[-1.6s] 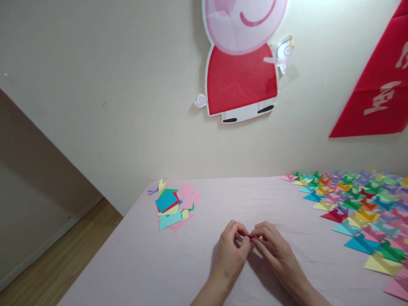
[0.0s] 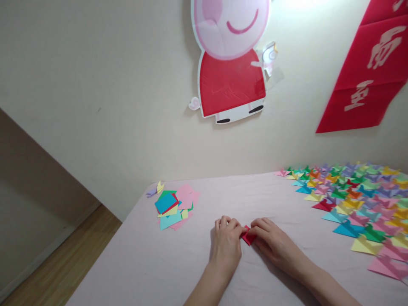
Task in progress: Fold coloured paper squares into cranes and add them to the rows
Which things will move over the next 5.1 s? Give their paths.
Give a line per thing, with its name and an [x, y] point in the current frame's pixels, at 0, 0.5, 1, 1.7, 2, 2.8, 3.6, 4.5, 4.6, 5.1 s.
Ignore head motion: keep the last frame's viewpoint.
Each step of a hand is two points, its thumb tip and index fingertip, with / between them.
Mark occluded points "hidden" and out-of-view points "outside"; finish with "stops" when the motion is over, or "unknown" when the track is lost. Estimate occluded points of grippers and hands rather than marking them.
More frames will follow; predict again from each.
red folded origami paper: [248, 235] [248, 234] [252, 235] [247, 233] [247, 233] [245, 231] [247, 230] [247, 215] [246, 216] [249, 224]
left hand: [237, 234]/[249, 235] [243, 235]/[249, 236] [248, 232]/[250, 233] [247, 225]/[249, 228] [244, 220]/[246, 226] [242, 218]/[245, 226] [241, 219]/[245, 223] [245, 213]/[242, 208] [248, 215]/[248, 212] [251, 225]/[253, 221]
right hand: [254, 236]/[248, 240] [255, 233]/[252, 240] [257, 230]/[254, 235] [252, 228]/[253, 232] [253, 229]/[250, 229] [250, 229]/[249, 230] [247, 221]/[248, 227] [252, 212]/[253, 218] [252, 213]/[252, 218] [250, 218]/[245, 221]

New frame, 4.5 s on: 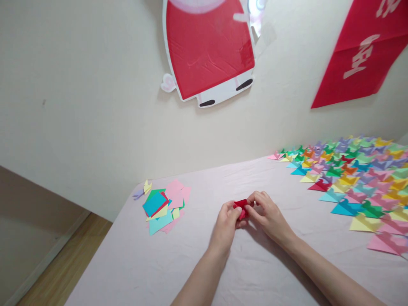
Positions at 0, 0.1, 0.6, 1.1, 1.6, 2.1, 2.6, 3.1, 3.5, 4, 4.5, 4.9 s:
red folded origami paper: [241, 208] [240, 209] [244, 217] [245, 219] [244, 218] [244, 218] [242, 223] stops
left hand: [239, 206]/[236, 201] [242, 209]/[242, 204] [246, 218]/[248, 214] [246, 208]/[247, 214] [245, 208]/[247, 215] [243, 206]/[247, 216] [228, 213]/[234, 209] [240, 247]/[243, 227] [238, 250]/[241, 230] [242, 254]/[242, 231] [244, 243]/[245, 224] [243, 243]/[244, 222]
right hand: [246, 205]/[248, 210] [246, 205]/[247, 211] [245, 211]/[239, 215] [244, 209]/[241, 213] [246, 206]/[242, 207] [246, 205]/[243, 208] [243, 210]/[238, 211] [244, 213]/[239, 217] [241, 219]/[237, 223] [240, 215]/[240, 219] [246, 207]/[249, 216] [246, 211]/[249, 218]

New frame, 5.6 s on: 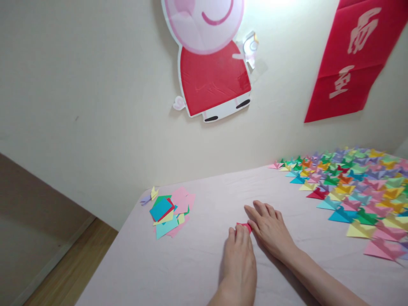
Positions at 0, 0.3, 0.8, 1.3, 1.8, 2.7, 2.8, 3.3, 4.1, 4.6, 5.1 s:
red folded origami paper: [245, 228] [245, 226] [245, 229] [240, 233] [237, 236] [243, 227] [242, 226] [241, 231] [238, 222] stops
left hand: [248, 251]/[249, 233] [249, 246]/[249, 227] [242, 252]/[242, 232] [237, 255]/[236, 233] [230, 258]/[232, 236] [235, 232]/[239, 228] [235, 232]/[238, 226] [231, 233]/[242, 229] [234, 236]/[243, 227] [233, 234]/[244, 227] [239, 234]/[244, 229]
right hand: [253, 218]/[246, 209] [254, 217]/[245, 208] [259, 216]/[247, 209] [252, 226]/[247, 230] [245, 233]/[239, 237] [242, 217]/[241, 220] [241, 214]/[237, 214] [244, 225]/[242, 228] [241, 232]/[241, 238] [244, 234]/[243, 235] [243, 227]/[243, 232]

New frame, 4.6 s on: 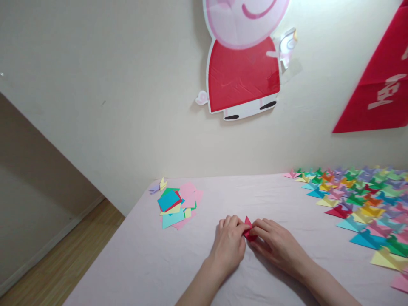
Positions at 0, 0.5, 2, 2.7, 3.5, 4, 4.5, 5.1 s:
left hand: [240, 237]/[252, 231] [247, 238]/[252, 234] [247, 224]/[248, 227] [245, 221]/[249, 228] [245, 219]/[247, 228] stops
right hand: [252, 239]/[250, 240] [251, 232]/[251, 237] [254, 223]/[254, 229] [252, 226]/[253, 229] [251, 224]/[253, 230] [251, 225]/[252, 228] [252, 231]/[252, 229] [251, 230]/[252, 230]

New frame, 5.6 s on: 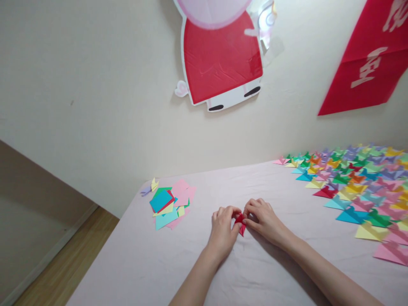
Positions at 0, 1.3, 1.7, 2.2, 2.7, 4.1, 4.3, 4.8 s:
red folded origami paper: [240, 222] [240, 222] [241, 222] [242, 214] [247, 217] [241, 222] [244, 222] [245, 222]
left hand: [238, 222]/[242, 217] [238, 223]/[244, 217] [238, 223]/[243, 216] [241, 221]/[234, 202] [242, 222]/[238, 205] [250, 243]/[243, 223] stops
right hand: [244, 218]/[245, 221] [244, 224]/[245, 222] [246, 234]/[244, 223] [246, 214]/[247, 218] [247, 216]/[243, 218] [242, 216]/[244, 223] [245, 215]/[243, 220] [247, 212]/[245, 217]

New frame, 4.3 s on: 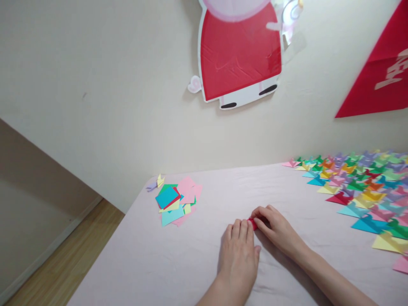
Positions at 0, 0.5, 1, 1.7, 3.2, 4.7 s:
left hand: [259, 244]/[252, 222] [260, 245]/[254, 223] [260, 245]/[254, 223] [259, 242]/[255, 221] [261, 251]/[250, 225] [252, 224]/[252, 225]
right hand: [254, 217]/[252, 222] [256, 214]/[253, 219] [262, 215]/[255, 215] [261, 216]/[257, 206] [260, 216]/[251, 204] [260, 223]/[259, 227]

